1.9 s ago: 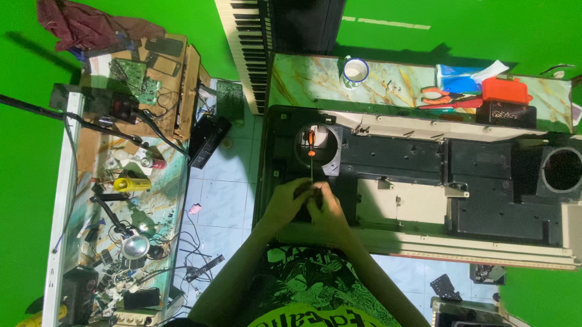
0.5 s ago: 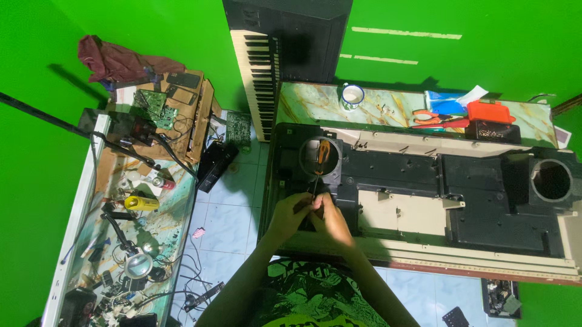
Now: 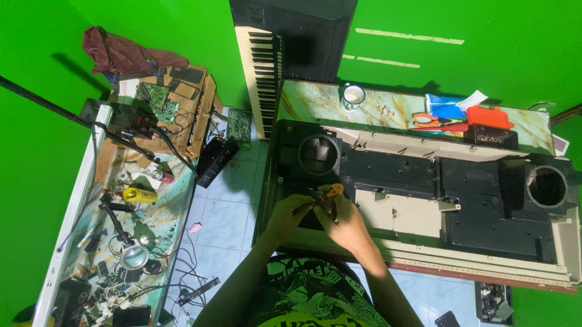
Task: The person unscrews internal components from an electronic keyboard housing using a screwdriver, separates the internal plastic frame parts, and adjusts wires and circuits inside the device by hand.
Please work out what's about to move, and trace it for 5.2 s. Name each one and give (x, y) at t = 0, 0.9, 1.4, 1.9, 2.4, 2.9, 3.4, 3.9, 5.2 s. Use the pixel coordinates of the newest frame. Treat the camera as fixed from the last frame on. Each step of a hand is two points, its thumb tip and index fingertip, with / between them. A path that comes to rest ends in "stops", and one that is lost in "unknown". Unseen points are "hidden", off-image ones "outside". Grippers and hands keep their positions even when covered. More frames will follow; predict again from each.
orange and black screwdriver: (330, 193) (325, 209) (311, 216) (309, 224) (311, 230) (312, 233) (311, 234) (310, 234) hidden
left hand: (311, 206)/(313, 198) (298, 209)/(300, 200) (298, 222)/(300, 210) (297, 231)/(301, 218) (299, 236)/(302, 225) (300, 239)/(302, 227) (299, 240)/(302, 228) (298, 240)/(300, 228) (296, 244)/(301, 231)
right hand: (317, 208)/(328, 207) (319, 215)/(317, 208) (312, 214)/(302, 218) (328, 236)/(325, 210) (321, 236)/(318, 230) (324, 242)/(316, 224) (322, 247)/(315, 226) (321, 252)/(316, 225) (343, 270)/(336, 264)

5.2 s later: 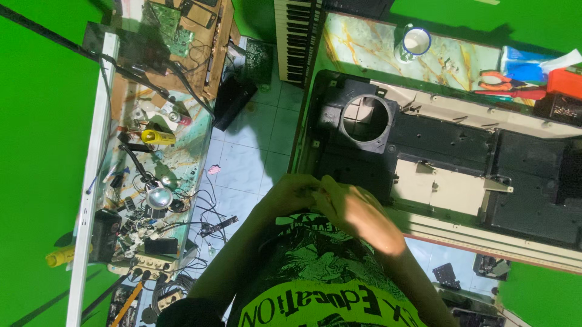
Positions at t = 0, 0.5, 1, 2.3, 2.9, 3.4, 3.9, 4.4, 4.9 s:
right hand: (359, 224)/(352, 217) (349, 211)/(345, 198) (342, 215)/(329, 190) (364, 225)/(364, 223) (313, 194)/(323, 198) (323, 203)/(323, 197) (322, 200)/(329, 197) (316, 191)/(322, 197) (318, 196)/(321, 198)

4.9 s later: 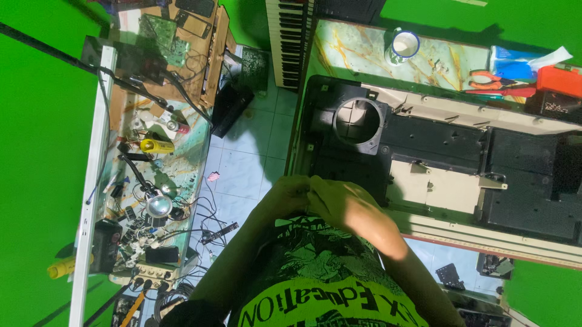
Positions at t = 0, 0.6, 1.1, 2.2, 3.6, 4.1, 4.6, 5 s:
right hand: (317, 200)/(320, 201) (323, 199)/(322, 190) (337, 206)/(329, 175) (333, 204)/(327, 183) (335, 204)/(322, 189) (313, 193)/(314, 185) (333, 200)/(327, 187) (329, 199)/(324, 184)

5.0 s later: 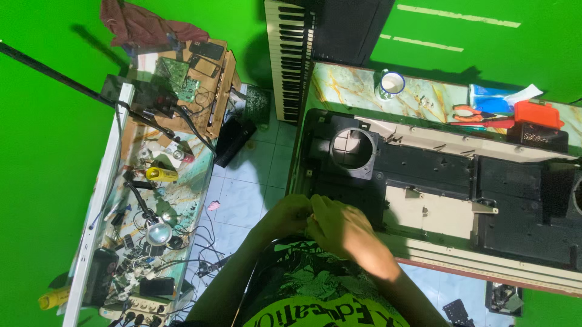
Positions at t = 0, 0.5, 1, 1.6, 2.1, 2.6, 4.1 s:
right hand: (328, 227)/(323, 212) (322, 226)/(314, 209) (324, 226)/(323, 219) (326, 231)/(318, 213) (311, 221)/(316, 223) (321, 223)/(322, 225) (318, 223)/(320, 219)

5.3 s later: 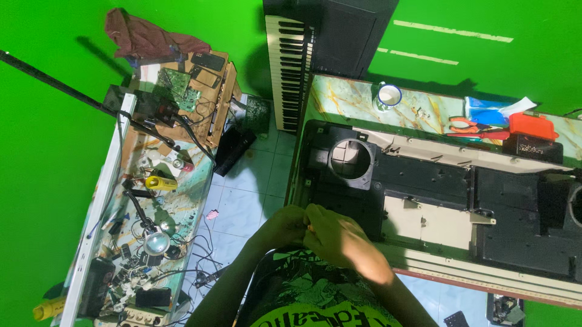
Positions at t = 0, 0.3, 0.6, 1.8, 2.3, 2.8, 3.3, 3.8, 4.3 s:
right hand: (316, 234)/(318, 225) (313, 231)/(315, 222) (314, 233)/(316, 224) (319, 234)/(317, 233) (309, 235)/(316, 234) (327, 237)/(320, 226) (314, 232)/(312, 224) (312, 227)/(314, 218) (307, 226)/(309, 214)

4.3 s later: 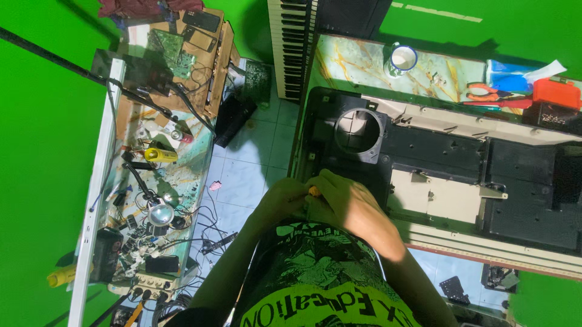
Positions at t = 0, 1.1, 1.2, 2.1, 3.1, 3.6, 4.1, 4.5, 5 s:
left hand: (306, 200)/(307, 193) (308, 208)/(306, 199) (306, 204)/(307, 197) (312, 209)/(313, 194) (314, 208)/(320, 192) (316, 204)/(319, 191) (310, 208)/(316, 196) (314, 209)/(319, 196) (315, 202)/(321, 190)
right hand: (309, 198)/(312, 186) (309, 201)/(313, 194) (308, 199)/(310, 191) (315, 202)/(320, 201) (318, 206)/(323, 198) (319, 201)/(323, 201) (321, 212)/(315, 203) (319, 209)/(324, 203) (319, 201)/(324, 195)

